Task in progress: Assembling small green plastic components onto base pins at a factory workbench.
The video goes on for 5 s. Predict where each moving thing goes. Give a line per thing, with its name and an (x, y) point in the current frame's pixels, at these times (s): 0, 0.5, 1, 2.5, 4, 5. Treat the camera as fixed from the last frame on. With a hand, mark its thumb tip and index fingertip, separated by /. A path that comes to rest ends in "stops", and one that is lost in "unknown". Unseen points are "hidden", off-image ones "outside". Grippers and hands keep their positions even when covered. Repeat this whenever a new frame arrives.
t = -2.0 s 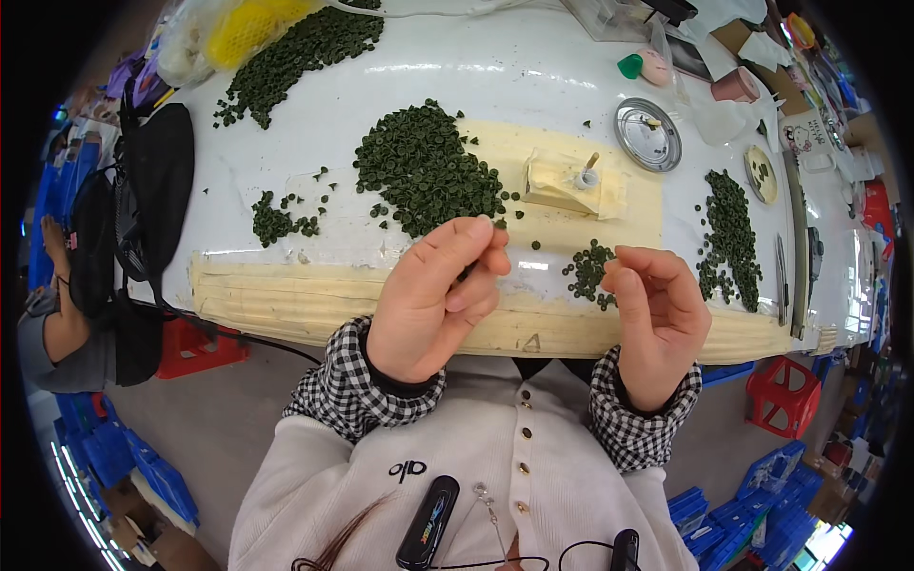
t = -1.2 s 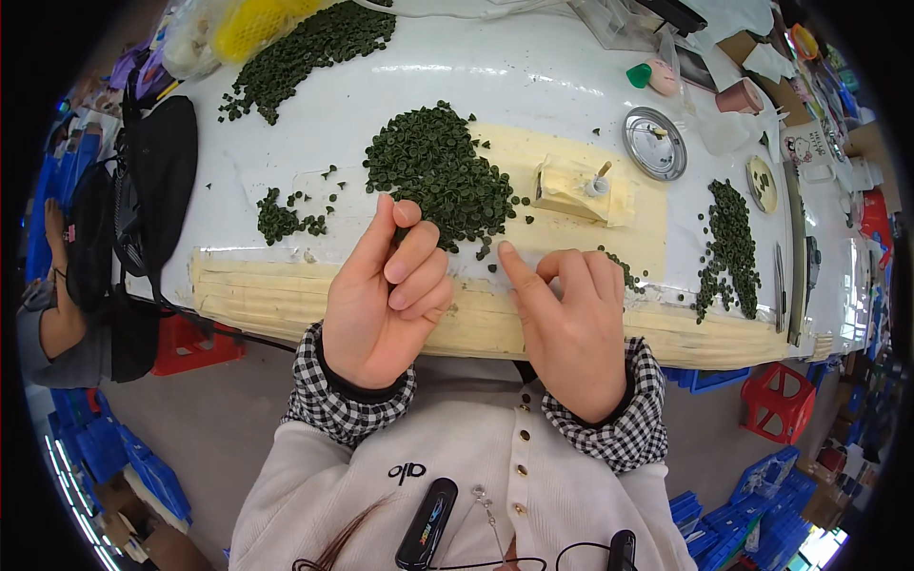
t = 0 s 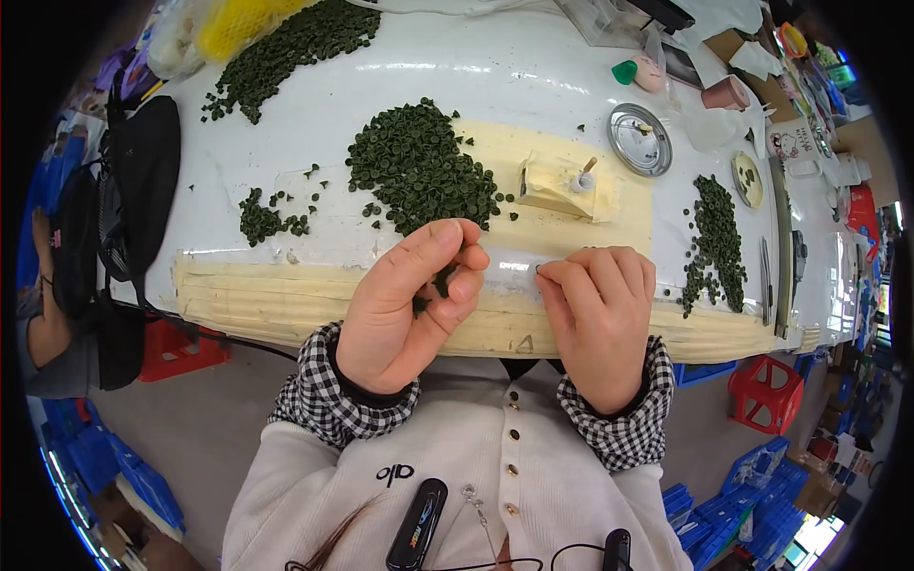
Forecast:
handful of small green plastic cones: (434, 287) (443, 294) hidden (474, 293) stops
small green plastic disc: (540, 268) (538, 269) hidden (555, 288) (549, 284) (556, 292)
left hand: (438, 232)/(469, 235) (460, 239)/(486, 233) (459, 242)/(486, 232) (532, 304)/(532, 282) (530, 295)/(533, 276) (529, 303)/(537, 283)
right hand: (552, 284)/(561, 277) (551, 284)/(559, 274) (548, 285)/(554, 275) (571, 294)/(579, 276) (560, 292)/(569, 281) (565, 301)/(577, 291)

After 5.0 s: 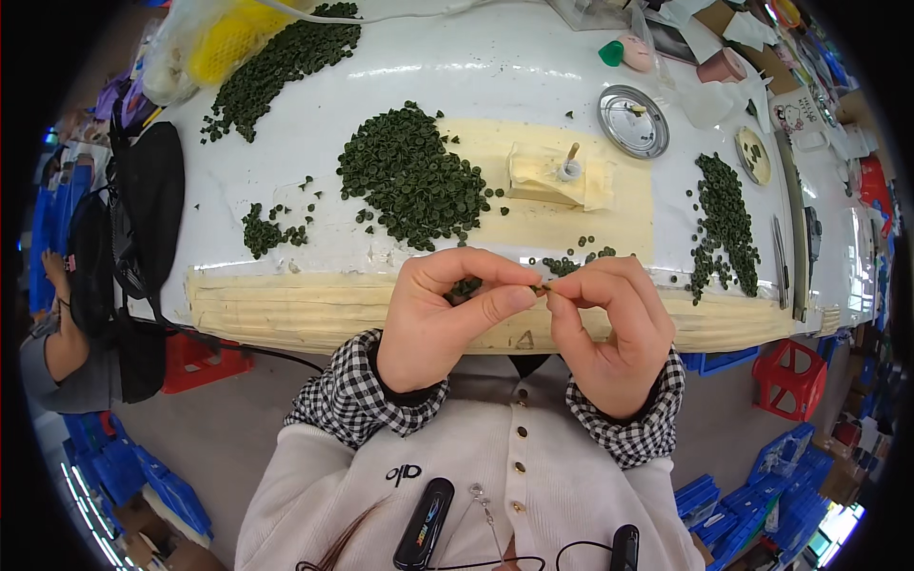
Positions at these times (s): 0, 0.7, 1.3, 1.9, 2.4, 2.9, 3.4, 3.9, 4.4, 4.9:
handful of small green plastic cones: (463, 290) (463, 289) (465, 287) (468, 301) (464, 302) (434, 297) (401, 291) (466, 285) hidden hidden
left hand: (522, 298)/(529, 277) (527, 296)/(527, 276) (519, 288)/(532, 272) (522, 297)/(536, 278) (517, 300)/(532, 281) (450, 233)/(463, 214) (404, 224)/(429, 196) (465, 227)/(519, 244) (494, 263)/(521, 249) (487, 251)/(513, 259)
right hand: (560, 295)/(570, 283) (558, 294)/(566, 286) (563, 289)/(571, 278) (552, 294)/(563, 282) (544, 300)/(553, 288) (571, 282)/(570, 266) (560, 290)/(558, 264) (580, 289)/(581, 270) (586, 284)/(585, 265) (582, 284)/(577, 268)

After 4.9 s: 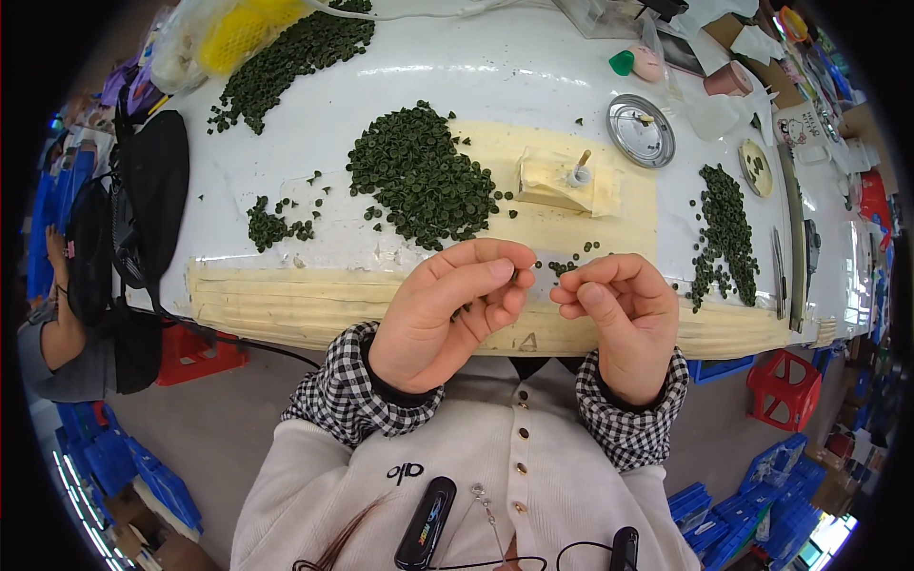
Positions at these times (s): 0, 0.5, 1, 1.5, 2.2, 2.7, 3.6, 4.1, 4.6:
handful of small green plastic cones: hidden hidden (479, 282) (478, 288) (486, 294) (488, 298) (486, 301) (483, 295) (428, 279)
small green plastic cone: (527, 270) (524, 268) (530, 276) (536, 284) (545, 293) (552, 299) (556, 303) (549, 288) hidden
left hand: (496, 252)/(521, 261) (506, 258)/(535, 251) (512, 278)/(533, 264) (517, 287)/(543, 275) (532, 289)/(550, 284) (529, 294)/(549, 298) (541, 312)/(545, 307) (532, 293)/(543, 292) (431, 224)/(462, 201)
right hand: (587, 288)/(583, 273) (583, 293)/(582, 278) (587, 294)/(583, 281) (591, 290)/(580, 276) (560, 299)/(570, 280) (552, 316)/(564, 292) (566, 311)/(561, 292) (567, 301)/(563, 278) (557, 276)/(564, 268)

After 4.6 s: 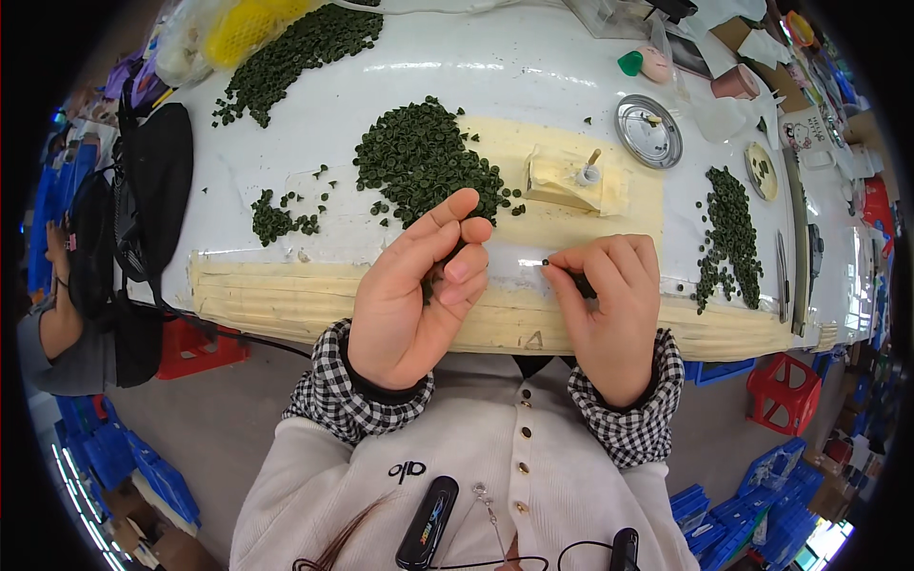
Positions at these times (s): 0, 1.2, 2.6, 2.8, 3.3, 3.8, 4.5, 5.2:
handful of small green plastic cones: (434, 276) hidden hidden hidden hidden hidden hidden (485, 310)
small green plastic cone: hidden hidden (506, 266) (511, 273) (515, 285) (519, 296) (529, 304) (538, 313)
left hand: (438, 220)/(470, 197) (460, 241)/(480, 224) (486, 270)/(511, 249) (490, 275)/(513, 261) (494, 283)/(517, 272) (499, 298)/(527, 280) (518, 308)/(545, 290) (522, 317)/(537, 299)
right hand: (563, 274)/(571, 266) (570, 325)/(573, 309) (618, 325)/(626, 310) (603, 326)/(611, 317) (599, 317)/(608, 307) (595, 320)/(604, 311) (584, 320)/(586, 303) (566, 320)/(571, 309)

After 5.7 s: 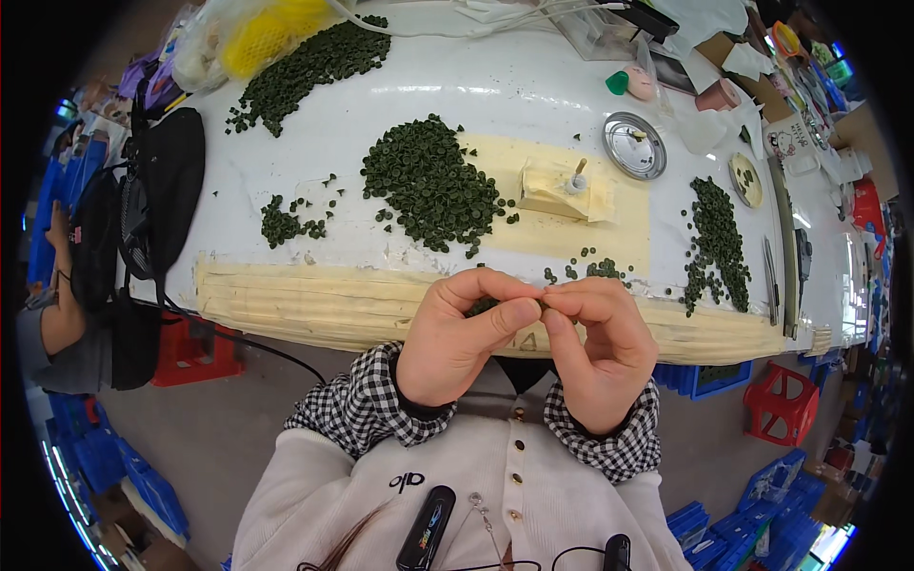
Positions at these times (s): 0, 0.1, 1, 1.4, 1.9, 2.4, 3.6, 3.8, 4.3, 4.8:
handful of small green plastic cones: (481, 307) (479, 304) (475, 314) (470, 316) (461, 317) (463, 324) (419, 295) (422, 294) (437, 297) (454, 300)
left hand: (523, 306)/(532, 293) (520, 303)/(529, 290) (526, 316)/(534, 311) (527, 316)/(534, 306) (522, 318)/(530, 300) (519, 323)/(527, 306) (433, 249)/(454, 218) (422, 245)/(454, 229) (469, 261)/(510, 251) (488, 274)/(523, 259)
right hand: (549, 319)/(554, 301) (548, 322)/(552, 298) (550, 323)/(559, 310) (556, 316)/(553, 301) (553, 314)/(551, 299) (548, 319)/(549, 305) (554, 315)/(561, 303) (555, 315)/(561, 303) (576, 311)/(583, 301) (566, 313)/(570, 293)

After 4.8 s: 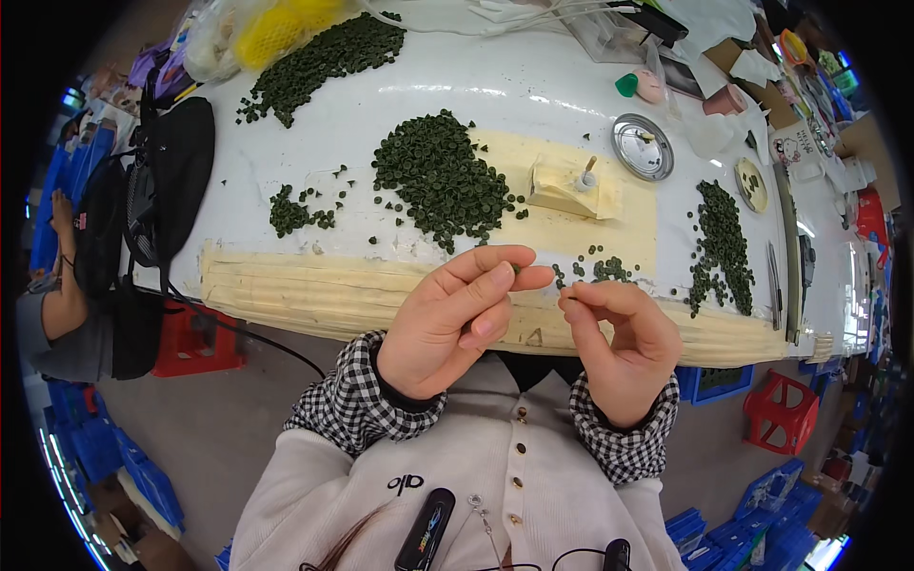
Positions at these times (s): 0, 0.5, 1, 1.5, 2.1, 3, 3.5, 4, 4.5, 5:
handful of small green plastic cones: (462, 292) (479, 295) (475, 302) (469, 303) (474, 303) (476, 315) (475, 314) (392, 287) (317, 263) (276, 255)
small green plastic cone: (514, 268) (532, 292) (539, 298) (537, 294) (540, 293) (546, 307) (542, 305) (509, 238) hidden hidden
left hand: (497, 267)/(531, 254) (513, 295)/(535, 279) (528, 306)/(536, 278) (523, 307)/(526, 286) (525, 303)/(535, 294) (530, 315)/(533, 308) (528, 313)/(534, 303) (486, 239)/(503, 250) (306, 205)/(322, 184) (265, 230)/(274, 210)
right hand: (573, 309)/(577, 288) (563, 312)/(570, 294) (558, 309)/(561, 291) (551, 309)/(555, 291) (555, 312)/(560, 294) (555, 314)/(556, 299) (553, 312)/(554, 297) (567, 302)/(567, 280) (509, 335)/(510, 295) (353, 363)/(351, 256)

